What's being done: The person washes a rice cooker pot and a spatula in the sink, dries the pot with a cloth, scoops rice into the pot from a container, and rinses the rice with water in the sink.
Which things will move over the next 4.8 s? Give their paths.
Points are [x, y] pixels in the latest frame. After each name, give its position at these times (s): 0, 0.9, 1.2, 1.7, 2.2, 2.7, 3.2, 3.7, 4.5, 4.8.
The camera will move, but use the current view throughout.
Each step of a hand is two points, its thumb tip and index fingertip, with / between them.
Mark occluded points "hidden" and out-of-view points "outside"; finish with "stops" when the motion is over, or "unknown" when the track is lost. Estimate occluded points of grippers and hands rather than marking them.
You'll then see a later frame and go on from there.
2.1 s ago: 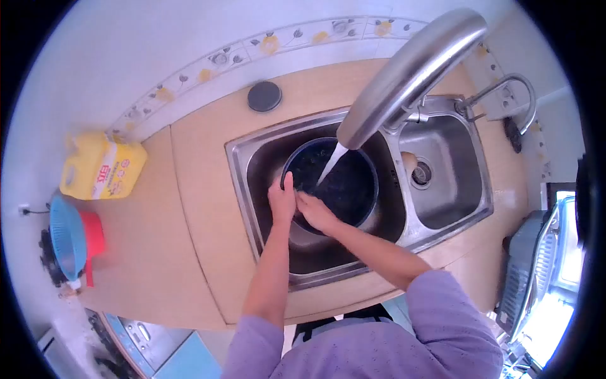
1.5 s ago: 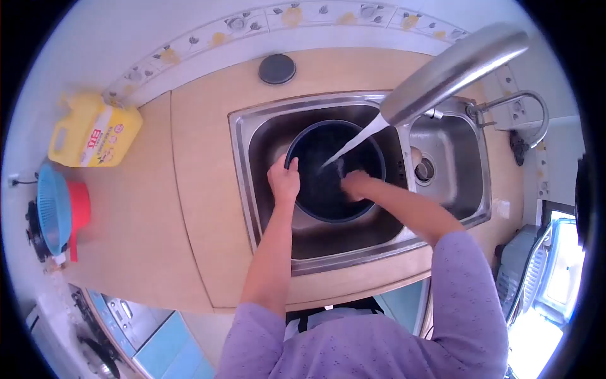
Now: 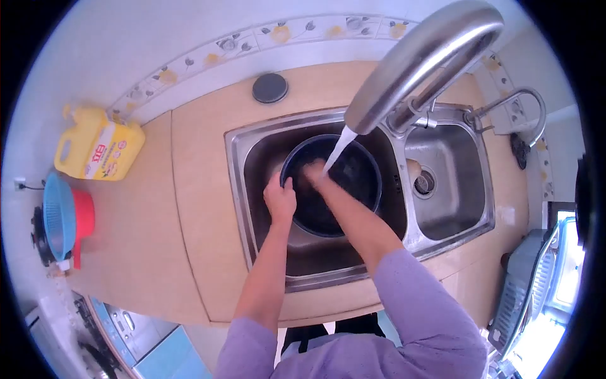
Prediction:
rice cooker inner pot: [330, 185] [335, 195] [335, 196] [333, 186] [336, 198] [334, 195] [324, 183] [333, 197] [335, 191] [337, 191]
yellow dishcloth: [309, 172] [333, 227] [310, 180] [303, 200] [353, 225] [320, 176] [325, 224] [305, 214] [303, 215] [337, 218]
left hand: [288, 182]/[282, 171] [301, 171]/[306, 149] [299, 172]/[299, 154] [313, 231]/[287, 212] [305, 171]/[309, 151] [292, 177]/[290, 158] [300, 212]/[266, 194] [296, 169]/[300, 150] [292, 170]/[293, 152] [293, 173]/[293, 154]
right hand: [300, 168]/[304, 166] [338, 233]/[332, 229] [300, 180]/[305, 176] [302, 201]/[299, 194] [355, 232]/[355, 226] [316, 165]/[316, 160] [331, 226]/[333, 224] [306, 223]/[301, 218] [306, 218]/[305, 216] [341, 227]/[336, 223]

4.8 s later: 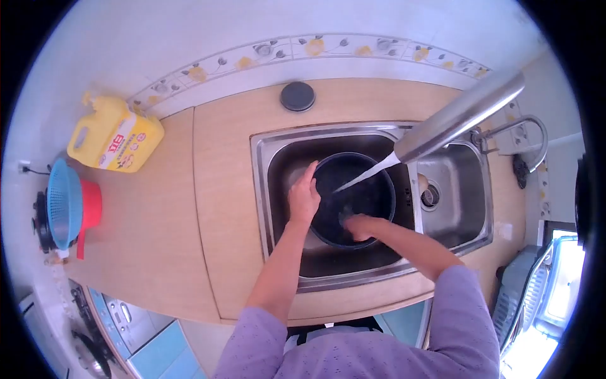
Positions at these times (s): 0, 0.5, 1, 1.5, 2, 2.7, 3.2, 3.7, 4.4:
yellow dishcloth: [348, 226] [344, 191] [347, 189] [333, 193] [329, 205] [322, 226] [345, 200] [326, 213] [471, 215]
left hand: [314, 181]/[315, 163] [313, 181]/[316, 163] [314, 180]/[316, 161] [314, 182]/[320, 163] [315, 184]/[320, 163] [278, 187]/[296, 187] [329, 207]/[327, 205] [335, 209]/[333, 201] [314, 223]/[295, 209]
right hand: [352, 234]/[347, 229] [341, 200]/[339, 192] [341, 195]/[342, 189] [329, 196]/[327, 189] [311, 203]/[312, 198] [325, 237]/[324, 232] [349, 213]/[347, 210] [338, 231]/[339, 226] [503, 230]/[501, 225]

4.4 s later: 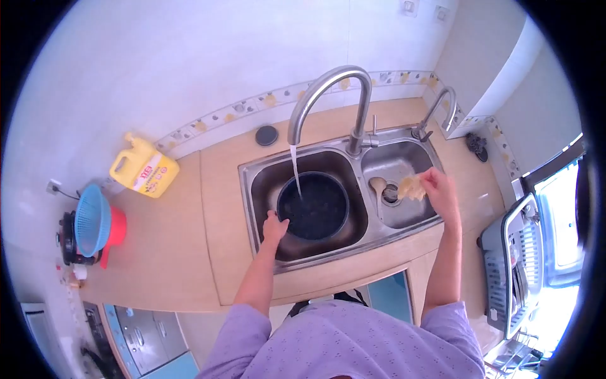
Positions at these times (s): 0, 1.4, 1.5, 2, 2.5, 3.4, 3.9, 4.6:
rice cooker inner pot: [313, 206] [307, 184] [309, 185] [302, 197] [306, 194] [308, 187] [296, 181] [317, 188]
yellow dishcloth: [411, 188] [392, 212] stops
left hand: [288, 221]/[274, 213] [319, 218]/[320, 216] [322, 220]/[322, 218] [273, 200]/[268, 198] [272, 204]/[263, 203] [275, 200]/[265, 198] [262, 192]/[256, 194] [279, 194]/[271, 195]
right hand: [424, 180]/[423, 177] [309, 187]/[305, 184] [309, 189]/[306, 185] [353, 203]/[351, 207] [381, 118]/[385, 124] [373, 118]/[375, 120] [345, 173]/[344, 171] [358, 198]/[357, 183]

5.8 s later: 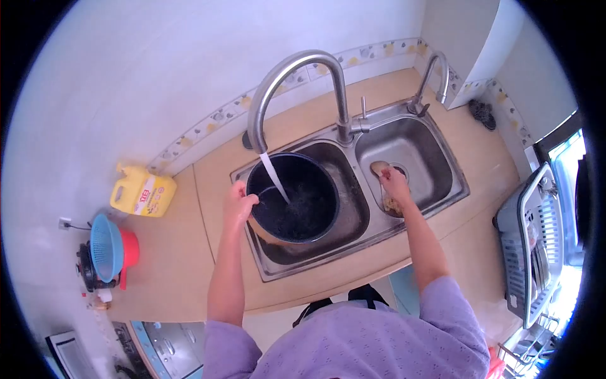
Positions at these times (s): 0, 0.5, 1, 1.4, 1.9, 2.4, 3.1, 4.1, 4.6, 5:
rice cooker inner pot: [293, 197] [278, 184] [269, 192] [198, 179] [216, 186] [299, 200] stops
beige rice spatula: [381, 172] [371, 175] [350, 194] [327, 192] [305, 189] [325, 190] [302, 206] [303, 202] [300, 209] [310, 208]
left hand: [256, 199]/[250, 195] [241, 193]/[233, 189] [232, 187]/[226, 182] [193, 166]/[213, 128] [193, 176]/[202, 140] [268, 206]/[266, 183] [284, 234]/[270, 220] [307, 198]/[311, 197] [302, 200]/[304, 200] [311, 203]/[313, 197]
right hand: [381, 177]/[384, 169] [374, 175]/[381, 169] [347, 195]/[345, 197] [285, 186]/[279, 186] [300, 186]/[300, 186] [331, 199]/[326, 198] [294, 206]/[293, 204] [350, 185]/[348, 180] [380, 183]/[382, 177] [334, 216]/[334, 208]

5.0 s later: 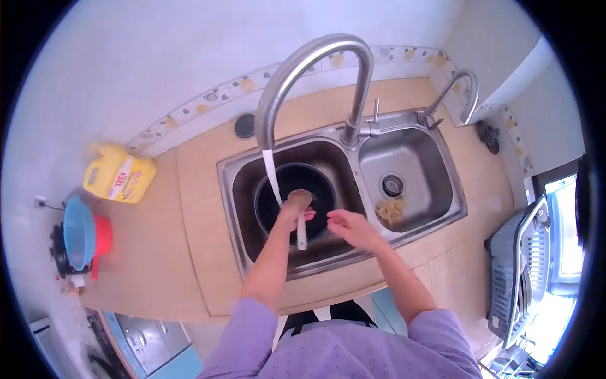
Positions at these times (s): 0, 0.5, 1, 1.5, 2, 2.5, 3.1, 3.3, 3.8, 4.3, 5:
beige rice spatula: [300, 208] [317, 200] [328, 212] [317, 197] [305, 204] [294, 209] [323, 211] [317, 199] [334, 199] [323, 198] [300, 186]
left hand: [303, 205]/[305, 198] [309, 188]/[312, 199] [323, 192]/[321, 197] [314, 195]/[318, 190] [305, 205]/[314, 209] [290, 214]/[294, 216] [313, 190]/[312, 190] [308, 179]/[303, 184] [324, 194]/[329, 184] [310, 189]/[305, 186] [298, 187]/[306, 192]
right hand: [332, 225]/[332, 216] [331, 226]/[327, 233] [359, 221]/[360, 236] [340, 227]/[338, 239] [325, 214]/[329, 213] [307, 213]/[308, 211] [349, 232]/[343, 236] [338, 218]/[332, 228] [328, 203]/[326, 216] [322, 210]/[319, 223] [325, 228]/[327, 216]

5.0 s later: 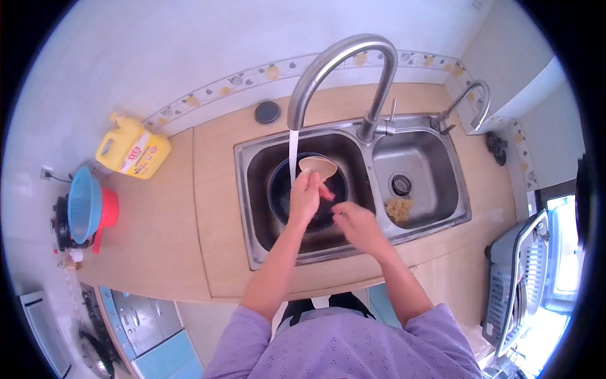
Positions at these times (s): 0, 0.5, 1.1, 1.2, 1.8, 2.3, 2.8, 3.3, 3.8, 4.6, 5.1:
beige rice spatula: [317, 172] [341, 187] [317, 193] [314, 191] [312, 188] [329, 169] [331, 159] [332, 169] [324, 167] [324, 166] [332, 172]
left hand: [316, 173]/[323, 179] [337, 200]/[339, 211] [311, 200]/[311, 213] [315, 194]/[310, 206] [315, 193]/[313, 199] [326, 183]/[332, 182] [327, 186]/[329, 179] [330, 195]/[334, 205] [317, 198]/[318, 189] [324, 218]/[313, 186] [325, 211]/[317, 193]
right hand: [339, 214]/[342, 202] [355, 174]/[356, 173] [318, 181]/[320, 177] [318, 181]/[320, 176] [312, 179]/[313, 181] [340, 158]/[339, 155] [331, 161]/[322, 166] [324, 173]/[321, 179] [319, 173]/[314, 169] [326, 179]/[319, 174] [330, 181]/[323, 182]

